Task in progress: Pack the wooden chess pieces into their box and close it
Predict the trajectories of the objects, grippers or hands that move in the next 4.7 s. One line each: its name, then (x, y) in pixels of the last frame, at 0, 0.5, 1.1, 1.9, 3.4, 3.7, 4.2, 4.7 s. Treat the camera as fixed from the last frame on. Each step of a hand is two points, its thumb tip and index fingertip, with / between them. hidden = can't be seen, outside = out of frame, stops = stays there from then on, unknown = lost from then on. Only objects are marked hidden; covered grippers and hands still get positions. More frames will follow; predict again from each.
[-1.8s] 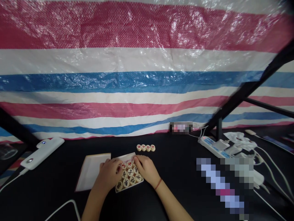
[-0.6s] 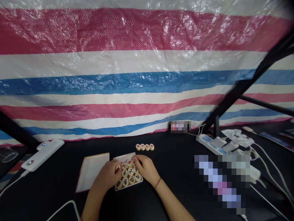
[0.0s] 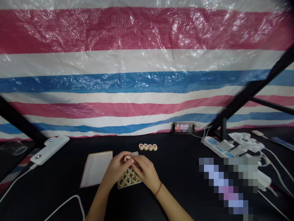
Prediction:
wooden chess piece, red character: (129, 158) (144, 154) (142, 155) hidden hidden hidden hidden hidden
wooden chess piece, red character: (126, 159) (123, 155) (144, 153) stops
wooden chess piece, red character: hidden hidden hidden hidden hidden hidden (133, 158) (147, 151)
wooden chess piece, red character: (125, 163) (125, 163) (125, 163) (125, 163) (125, 163) (123, 162) (129, 159) (125, 152)
left hand: (132, 160)/(132, 155) (128, 153)/(127, 150) (131, 157)/(133, 151) (116, 155)/(120, 154) (120, 154)/(121, 154) (126, 161)/(125, 164) (132, 158)/(132, 156) (128, 152)/(125, 148)
right hand: (133, 164)/(129, 158) (146, 155)/(144, 155) (142, 155)/(142, 153) (145, 155)/(144, 155) (144, 154)/(141, 153) (134, 163)/(135, 155) (134, 165)/(134, 157) (147, 153)/(147, 151)

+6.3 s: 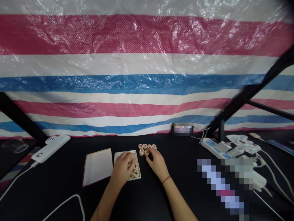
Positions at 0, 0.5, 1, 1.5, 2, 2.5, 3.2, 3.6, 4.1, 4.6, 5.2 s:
wooden chess piece, red character: hidden hidden hidden (132, 158) (153, 149) hidden hidden hidden hidden hidden hidden
wooden chess piece, red character: hidden hidden (129, 161) (129, 157) (125, 151) (135, 157) (152, 153) stops
left hand: (133, 159)/(136, 155) (127, 158)/(128, 157) (129, 161)/(132, 159) (131, 155)/(133, 154) (128, 153)/(127, 148) (136, 160)/(136, 154) (134, 160)/(136, 152) (134, 160)/(136, 153) (131, 158)/(132, 152) (132, 160)/(133, 161) (136, 157)/(137, 155)
right hand: (148, 154)/(146, 152) (136, 160)/(136, 153) (134, 161)/(134, 155) (134, 164)/(133, 158) (152, 151)/(152, 148) (145, 156)/(145, 154) (154, 155)/(151, 149) (152, 156)/(151, 154) (152, 155)/(152, 152) (136, 160)/(136, 157) (138, 162)/(136, 154)

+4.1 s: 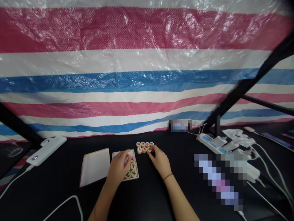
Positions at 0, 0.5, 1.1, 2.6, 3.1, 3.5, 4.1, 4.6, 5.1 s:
wooden chess piece, red character: hidden hidden (135, 156) (157, 151) (155, 151) hidden hidden hidden hidden
wooden chess piece, red character: (131, 160) (130, 160) (132, 157) (128, 151) (137, 157) (153, 150) stops
left hand: (129, 157)/(130, 151) (130, 158)/(131, 159) (134, 156)/(135, 154) (130, 154)/(128, 148) (135, 161)/(137, 157) (136, 160)/(137, 154) (133, 159)/(135, 154) (132, 159)/(134, 154) (121, 156)/(123, 154)
right hand: (150, 153)/(150, 150) (133, 159)/(134, 155) (136, 161)/(133, 153) (158, 154)/(157, 152) (137, 161)/(138, 158) (153, 152)/(152, 150) (156, 153)/(154, 149) (155, 153)/(155, 150) (153, 149)/(152, 146)

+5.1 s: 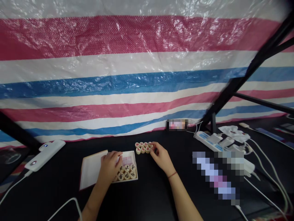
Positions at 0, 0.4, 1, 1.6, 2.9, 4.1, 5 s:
wooden chess piece, black character: hidden hidden hidden hidden (130, 163) (133, 163) (138, 158)
wooden chess piece, black character: hidden hidden (116, 169) (117, 169) (126, 163) (129, 165) (138, 157)
left hand: (119, 157)/(122, 155) (117, 161)/(118, 163) (116, 167)/(118, 168) (118, 169)/(121, 170) (129, 164)/(128, 160) (130, 168)/(132, 160) (133, 180)/(132, 166)
right hand: (151, 149)/(150, 146) (133, 160)/(131, 163) (135, 161)/(133, 166) (137, 162)/(134, 166) (128, 167)/(126, 159) (132, 165)/(131, 162) (140, 161)/(138, 157)

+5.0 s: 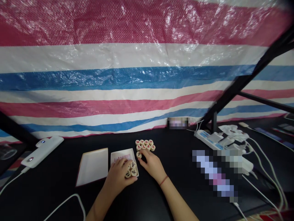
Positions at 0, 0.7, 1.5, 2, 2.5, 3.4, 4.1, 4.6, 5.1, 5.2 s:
wooden chess piece, black character: hidden hidden hidden hidden hidden hidden (131, 163) (146, 154) stops
wooden chess piece, black character: hidden hidden hidden hidden hidden (120, 166) (127, 163) (122, 156) (134, 162) (135, 163)
left hand: (133, 178)/(133, 163) (134, 176)/(132, 162) (134, 177)/(133, 162) (134, 177)/(132, 162) (134, 178)/(133, 162) (118, 161)/(120, 164) (128, 161)/(130, 159) (123, 155)/(121, 153) (132, 166)/(132, 160) (131, 167)/(134, 161)
right hand: (141, 158)/(138, 154) (141, 157)/(139, 154) (141, 158)/(140, 157) (141, 157)/(142, 155) (141, 159)/(138, 151) (129, 171)/(131, 158) (131, 169)/(129, 160) (146, 157)/(143, 154) (133, 166)/(134, 160) (131, 168)/(131, 163)

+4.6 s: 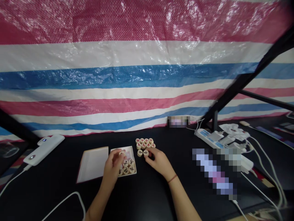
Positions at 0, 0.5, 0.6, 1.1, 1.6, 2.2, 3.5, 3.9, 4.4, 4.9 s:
wooden chess piece, black character: (122, 155) (134, 161) (135, 161) (148, 153) (145, 152) stops
wooden chess piece, black character: hidden hidden hidden hidden hidden hidden hidden (133, 161) (153, 150) hidden
wooden chess piece, black character: (125, 163) hidden hidden hidden hidden hidden (126, 163) (130, 160) (123, 155) (132, 163)
left hand: (123, 153)/(122, 151) (132, 164)/(132, 158) (132, 165)/(134, 159) (129, 161)/(131, 154) (129, 161)/(131, 156) (127, 160)/(128, 155) (125, 162)/(125, 164) (131, 161)/(132, 159) (125, 157)/(125, 152) (133, 165)/(134, 160)
right hand: (146, 156)/(144, 153) (134, 164)/(135, 158) (132, 166)/(131, 161) (149, 156)/(147, 152) (146, 156)/(145, 151) (142, 158)/(143, 159) (136, 159)/(131, 157) (132, 167)/(130, 159) (153, 154)/(151, 148) (143, 157)/(143, 155)

